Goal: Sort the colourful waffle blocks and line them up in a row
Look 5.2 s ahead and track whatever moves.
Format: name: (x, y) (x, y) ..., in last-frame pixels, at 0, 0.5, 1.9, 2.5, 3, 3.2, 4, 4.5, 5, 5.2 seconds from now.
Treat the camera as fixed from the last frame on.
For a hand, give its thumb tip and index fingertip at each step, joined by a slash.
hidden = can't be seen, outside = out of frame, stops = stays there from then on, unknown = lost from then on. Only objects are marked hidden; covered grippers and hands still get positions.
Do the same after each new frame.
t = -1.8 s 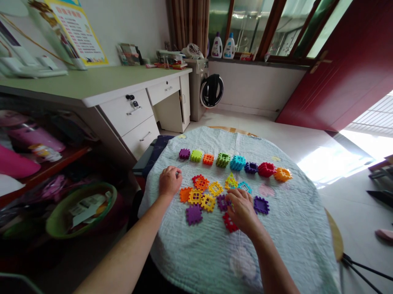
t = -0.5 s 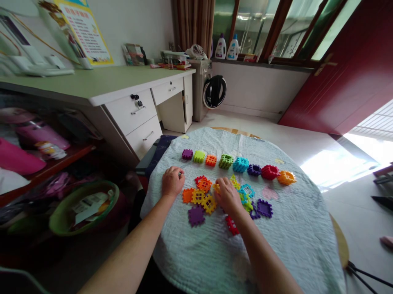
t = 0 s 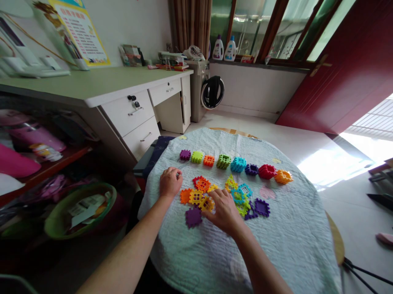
yellow waffle block: (208, 203) (216, 194) (257, 189) (258, 190) (272, 184) (292, 176) (285, 174) stops
right hand: (205, 210)/(207, 198) (213, 200)/(215, 191) (256, 193)/(255, 182) (256, 194)/(257, 187) (269, 190)/(268, 179) (288, 181)/(288, 170) (287, 179)/(283, 168) (270, 197)/(268, 194) (259, 201)/(255, 202) (257, 198)/(256, 203)

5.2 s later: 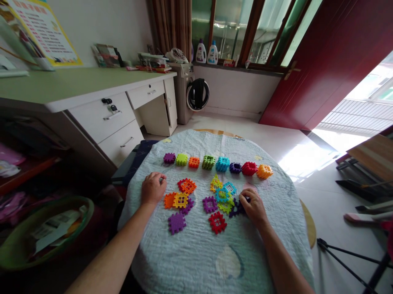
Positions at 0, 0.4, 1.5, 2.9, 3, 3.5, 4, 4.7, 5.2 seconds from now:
yellow window waffle block: (181, 200) (181, 200) (181, 200) (181, 200) (181, 200) (181, 200) (181, 200) (181, 200) (225, 198)
yellow frame waffle block: (216, 186) (216, 186) (216, 186) (216, 186) (216, 186) (215, 185) (214, 184) (230, 193) (226, 195)
lime triangular waffle block: (216, 180) (216, 180) hidden (235, 192) (236, 192) hidden hidden hidden hidden
turquoise waffle block: (222, 195) (220, 194) (207, 198) stops
right hand: (240, 195)/(239, 200) (223, 195)/(219, 185) (220, 200)/(217, 198) (232, 191)/(228, 190) (233, 192)/(230, 189) (217, 188)/(215, 188) (216, 183)/(217, 175) (226, 198)/(231, 189) (223, 199)/(228, 192)

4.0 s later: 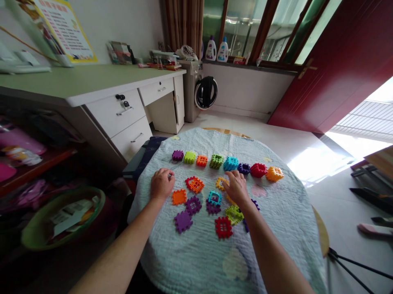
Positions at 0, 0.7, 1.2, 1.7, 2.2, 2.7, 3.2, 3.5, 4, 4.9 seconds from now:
yellow window waffle block: (230, 197) (230, 197) (233, 198) (235, 198) (282, 172) (278, 170) hidden hidden hidden hidden
yellow frame waffle block: (221, 184) (238, 193) (234, 195) (235, 195) (282, 170) (278, 169) stops
right hand: (224, 182)/(224, 175) (234, 198)/(239, 190) (231, 199)/(236, 193) (233, 200)/(237, 194) (277, 177)/(279, 167) (279, 175)/(275, 165) (280, 173)/(278, 161) (277, 192)/(274, 187) (265, 199)/(262, 196) (264, 198)/(261, 196)

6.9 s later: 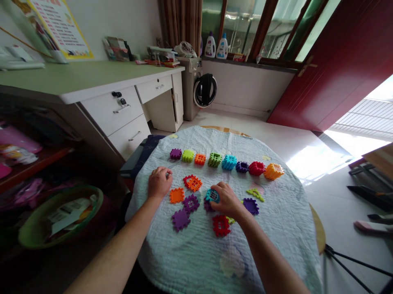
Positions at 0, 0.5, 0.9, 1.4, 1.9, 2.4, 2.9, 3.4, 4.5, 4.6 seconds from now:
turquoise waffle block: (212, 195) (211, 195) (223, 180) (231, 157) stops
turquoise waffle block: (210, 198) (210, 197) (222, 182) hidden hidden hidden hidden hidden hidden hidden
orange patterned waffle block: (194, 184) (194, 184) (194, 184) (194, 184) (194, 184) (194, 184) (193, 183) (201, 177) (201, 179) (204, 184)
solid orange waffle block: (177, 195) (177, 195) (177, 195) (177, 195) (177, 195) (177, 195) (177, 195) (177, 195) (199, 184) (207, 186)
right hand: (213, 202)/(209, 191) (210, 202)/(208, 192) (219, 190)/(215, 178) (232, 162)/(228, 152) (232, 163)/(226, 154) (228, 163)/(230, 151) (197, 190)/(198, 183) (207, 181)/(205, 186) (199, 177)/(196, 176) (209, 178)/(206, 175)

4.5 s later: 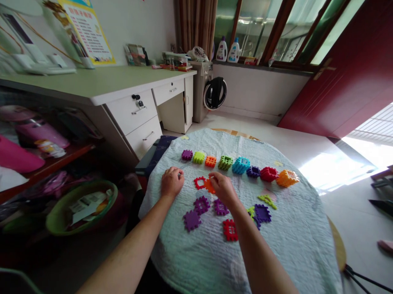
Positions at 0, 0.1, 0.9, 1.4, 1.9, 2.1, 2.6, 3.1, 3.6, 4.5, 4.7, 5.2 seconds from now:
solid orange waffle block: (210, 187) (218, 189) (225, 185) (216, 186) (213, 173) (211, 160) stops
red window waffle block: (230, 230) (230, 230) (230, 230) (230, 230) (230, 230) (230, 230) (230, 230) (230, 230) (230, 230) (230, 224) (222, 210) (199, 183)
right hand: (211, 180)/(207, 179) (220, 181)/(217, 178) (222, 190)/(223, 180) (213, 193)/(215, 185) (211, 179)/(213, 172) (209, 165)/(212, 158) (210, 163)/(212, 159) (212, 163)/(213, 152) (241, 200)/(238, 196) (229, 234)/(226, 221) (222, 219)/(219, 208) (199, 190)/(197, 180)

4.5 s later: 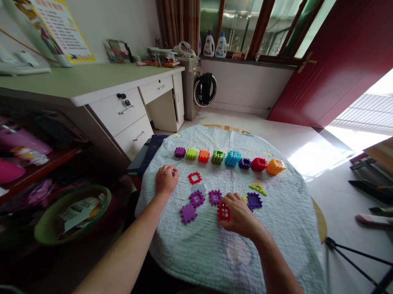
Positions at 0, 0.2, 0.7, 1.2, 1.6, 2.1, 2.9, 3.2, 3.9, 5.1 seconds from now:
red window waffle block: (224, 212) (217, 200) (193, 178) (195, 177) (196, 177) (187, 169) (206, 165) (214, 177) (214, 180) (261, 161)
red frame waffle block: (195, 177) (195, 177) (195, 177) (195, 177) (196, 179) (187, 171) (206, 167) (214, 179) (214, 182) hidden
left hand: (174, 173)/(177, 173) (174, 173)/(177, 172) (174, 174)/(177, 172) (180, 172)/(180, 170) (198, 184)/(195, 174) (188, 175)/(186, 167) (205, 172)/(207, 163) (213, 184)/(214, 174) (188, 175)/(189, 170) (187, 175)/(189, 173)
right hand: (224, 221)/(221, 210) (216, 208)/(213, 199) (194, 184)/(191, 175) (217, 183)/(214, 173) (222, 193)/(221, 190) (222, 193)/(222, 191) (223, 193)/(221, 191) (228, 188)/(225, 182) (216, 187)/(215, 180) (264, 163)/(263, 152)

